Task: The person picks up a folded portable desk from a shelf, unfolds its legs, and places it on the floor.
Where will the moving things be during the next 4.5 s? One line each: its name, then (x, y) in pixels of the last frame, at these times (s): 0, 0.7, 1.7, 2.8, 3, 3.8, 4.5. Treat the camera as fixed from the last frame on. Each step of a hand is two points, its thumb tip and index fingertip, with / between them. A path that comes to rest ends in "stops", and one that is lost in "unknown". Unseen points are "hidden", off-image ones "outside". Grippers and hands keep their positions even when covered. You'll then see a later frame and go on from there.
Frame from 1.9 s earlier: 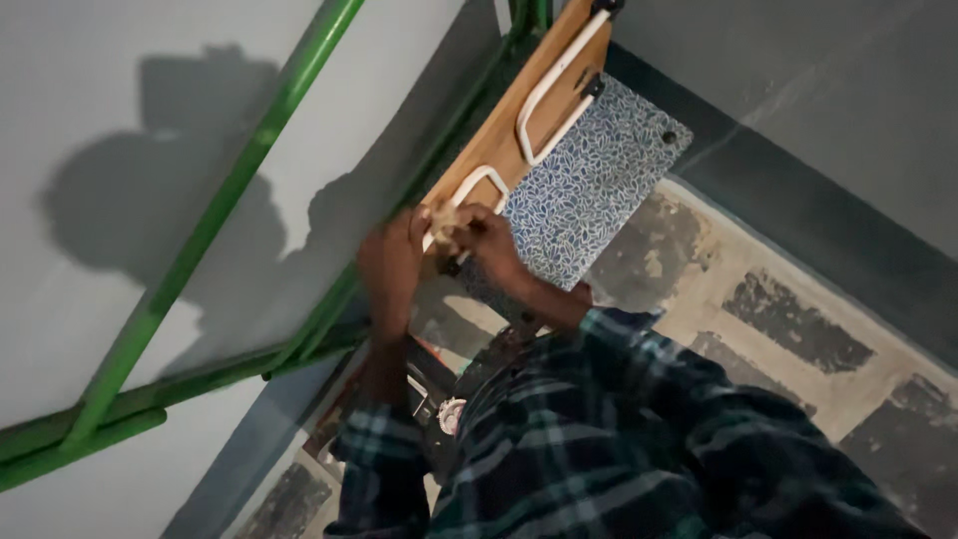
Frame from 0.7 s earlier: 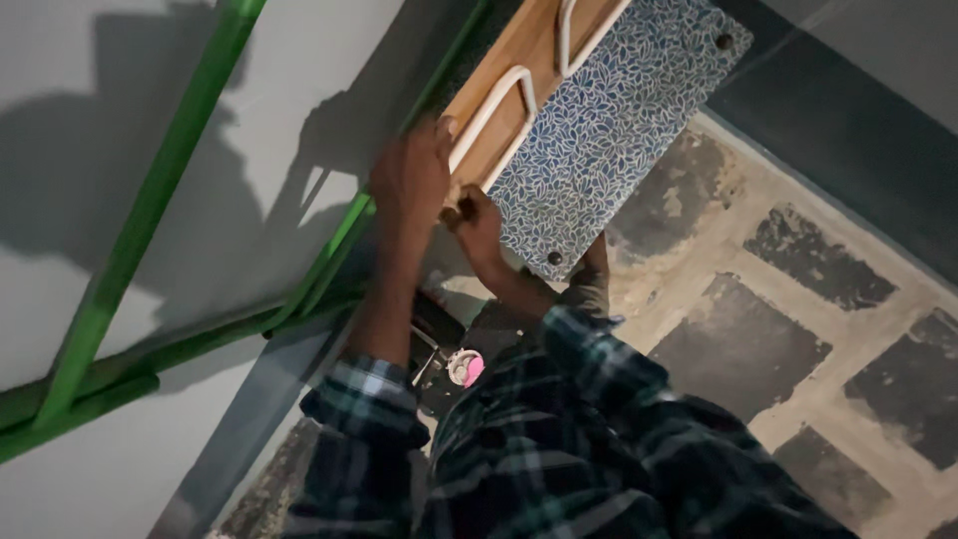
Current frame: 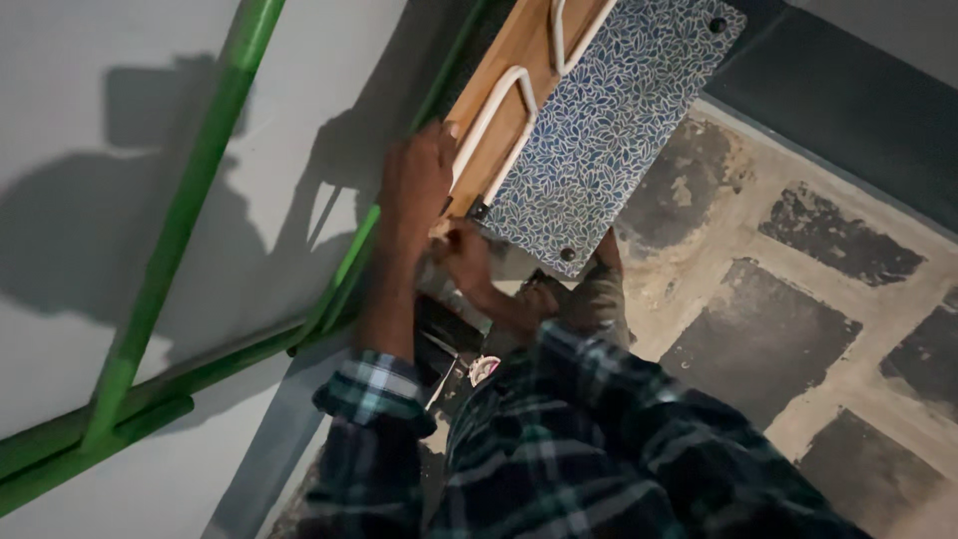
wooden folding lap desk: (521, 82) (552, 39) (554, 28) (556, 26) (564, 25) (575, 59) (704, 196)
small crumpled beige rag: (440, 231) (465, 112) outside (418, 217) (410, 223) (562, 249) (827, 212)
left hand: (450, 128)/(444, 141) (462, 153)/(455, 133) (468, 151)/(456, 144) (367, 142)/(403, 111) (470, 141)/(470, 101) (511, 161)/(519, 107) (726, 335)/(753, 299)
right hand: (434, 244)/(443, 237) (483, 127)/(476, 107) outside (419, 198)/(434, 182) (421, 235)/(414, 200) (565, 243)/(565, 244) (826, 201)/(817, 219)

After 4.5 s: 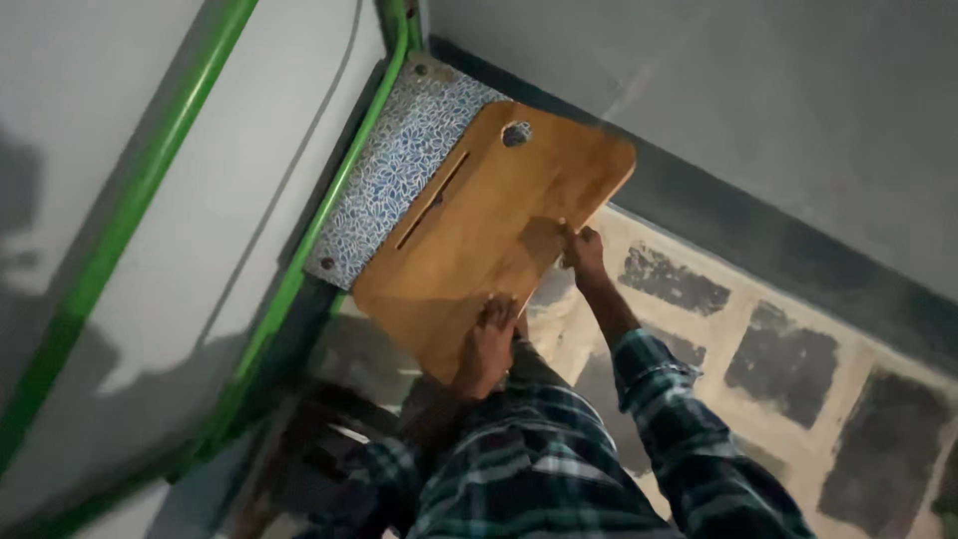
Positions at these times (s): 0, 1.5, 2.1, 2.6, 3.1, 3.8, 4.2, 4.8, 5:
wooden folding lap desk: (486, 232) (402, 187) (400, 187) (396, 179) (392, 172) stops
small crumpled beige rag: (567, 231) (486, 195) (464, 184) (445, 173) (384, 257) (291, 250) (368, 119) (283, 233) (322, 275)
left hand: (506, 340)/(515, 302) (372, 294)/(352, 297) (366, 290)/(343, 288) (384, 305)/(363, 295) (371, 305)/(361, 291) (352, 313)/(350, 296) (341, 312)/(340, 292) (336, 337)/(329, 339) (306, 310)/(300, 295)
right hand: (562, 221)/(565, 238) (476, 181)/(475, 184) (473, 192)/(472, 185) (447, 186)/(444, 165) (393, 287)/(383, 266) (315, 286)/(290, 253) (354, 164)/(368, 127) (292, 290)/(277, 252) (339, 321)/(322, 294)

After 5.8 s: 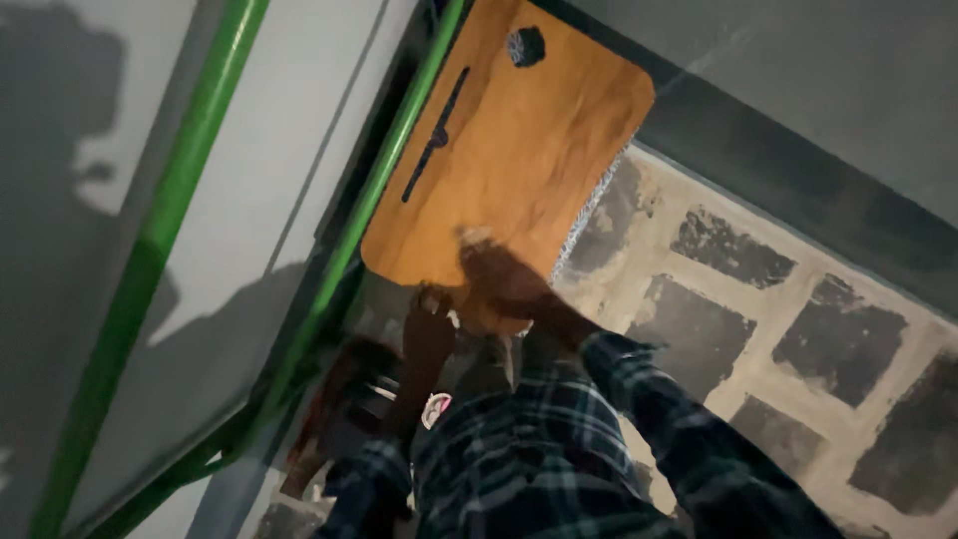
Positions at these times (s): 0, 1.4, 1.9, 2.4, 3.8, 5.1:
wooden folding lap desk: (506, 165) (502, 169) (503, 112) (503, 112) (503, 112) hidden
small crumpled beige rag: (474, 237) (585, 184) (536, 333) (599, 422) outside hidden
left hand: (448, 322)/(445, 298) (470, 312)/(456, 294) (526, 412)/(517, 402) (514, 514)/(512, 511) outside (342, 521)/(334, 518)
right hand: (481, 289)/(466, 257) (592, 212)/(586, 199) (544, 336)/(540, 331) (599, 426)/(608, 411) outside (379, 491)/(380, 485)

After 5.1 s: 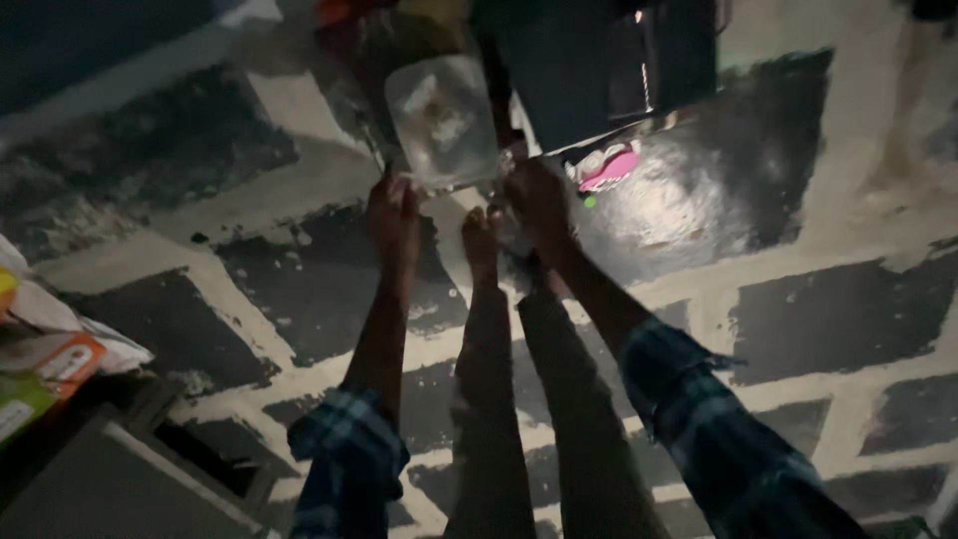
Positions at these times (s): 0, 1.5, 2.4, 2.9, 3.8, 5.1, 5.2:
translucent plastic container lid: (442, 120) (433, 174) (436, 155) (420, 196) (400, 203) (443, 138) (445, 139)
left hand: (410, 183)/(392, 164) (422, 219)/(416, 209) (406, 203)/(405, 193) (403, 238)/(399, 229) (384, 241)/(391, 239) (424, 182)/(392, 168) (431, 191)/(395, 178)
right hand: (505, 188)/(511, 180) (450, 193)/(456, 183) (505, 185)/(503, 172) (481, 126)/(469, 110) (477, 110)/(483, 110) (597, 218)/(598, 217) (607, 229)/(607, 228)

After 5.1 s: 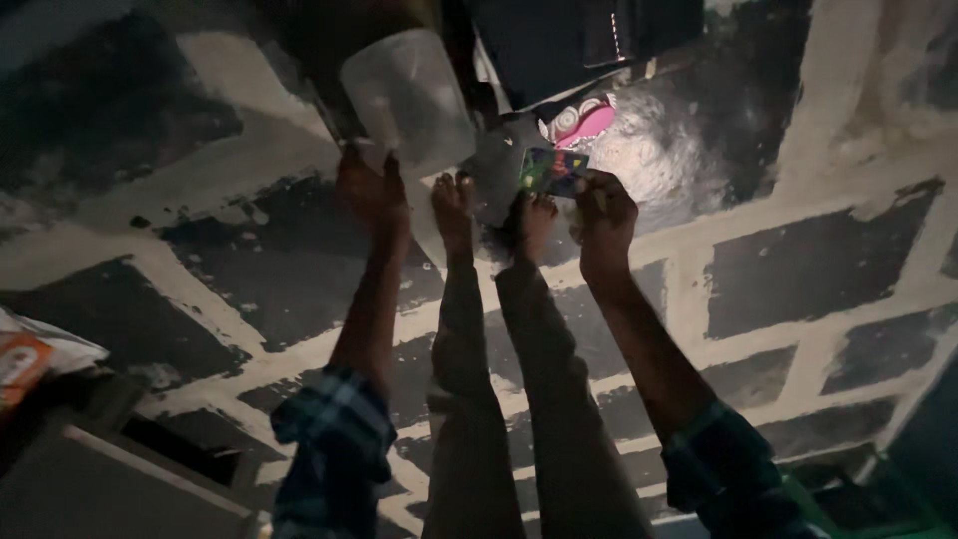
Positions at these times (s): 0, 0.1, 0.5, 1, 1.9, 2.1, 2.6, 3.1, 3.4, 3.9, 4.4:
small colorful notebook: (554, 172) (566, 180) (724, 336) outside outside outside hidden hidden hidden hidden hidden
left hand: (390, 152)/(353, 138) (399, 162)/(357, 148) (647, 285)/(660, 279) outside outside outside outside unknown
right hand: (580, 185)/(581, 184) (592, 197)/(592, 196) (756, 330)/(775, 316) outside outside outside outside outside outside outside outside

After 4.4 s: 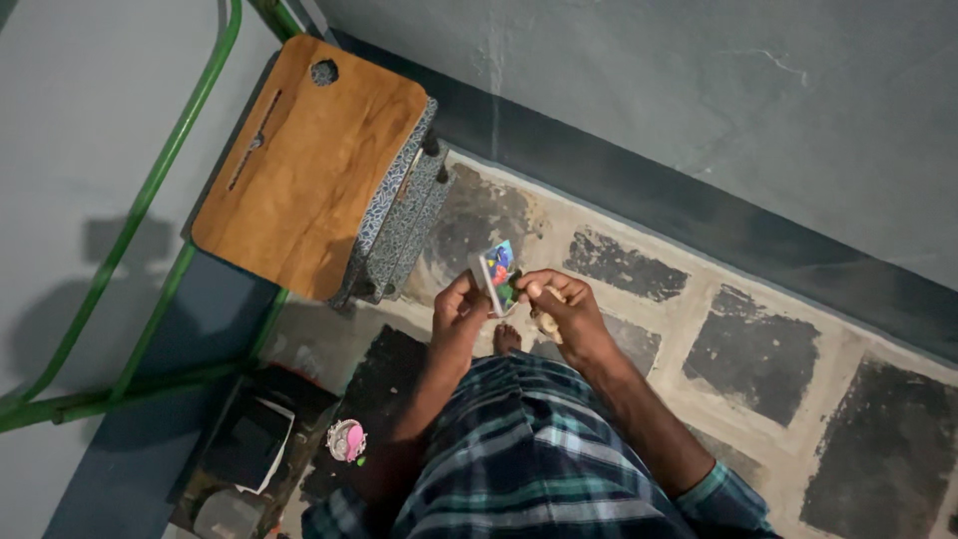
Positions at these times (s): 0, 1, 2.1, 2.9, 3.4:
small colorful notebook: (500, 277) (395, 292) (305, 262) (307, 258) hidden
left hand: (492, 286)/(501, 277) (400, 324)/(390, 322) (273, 402)/(272, 396) (310, 423)/(315, 417) (358, 494)/(359, 491)
right hand: (532, 288)/(520, 285) (428, 296)/(427, 298) (332, 263)/(334, 257) (375, 310)/(378, 331) (392, 409)/(394, 411)

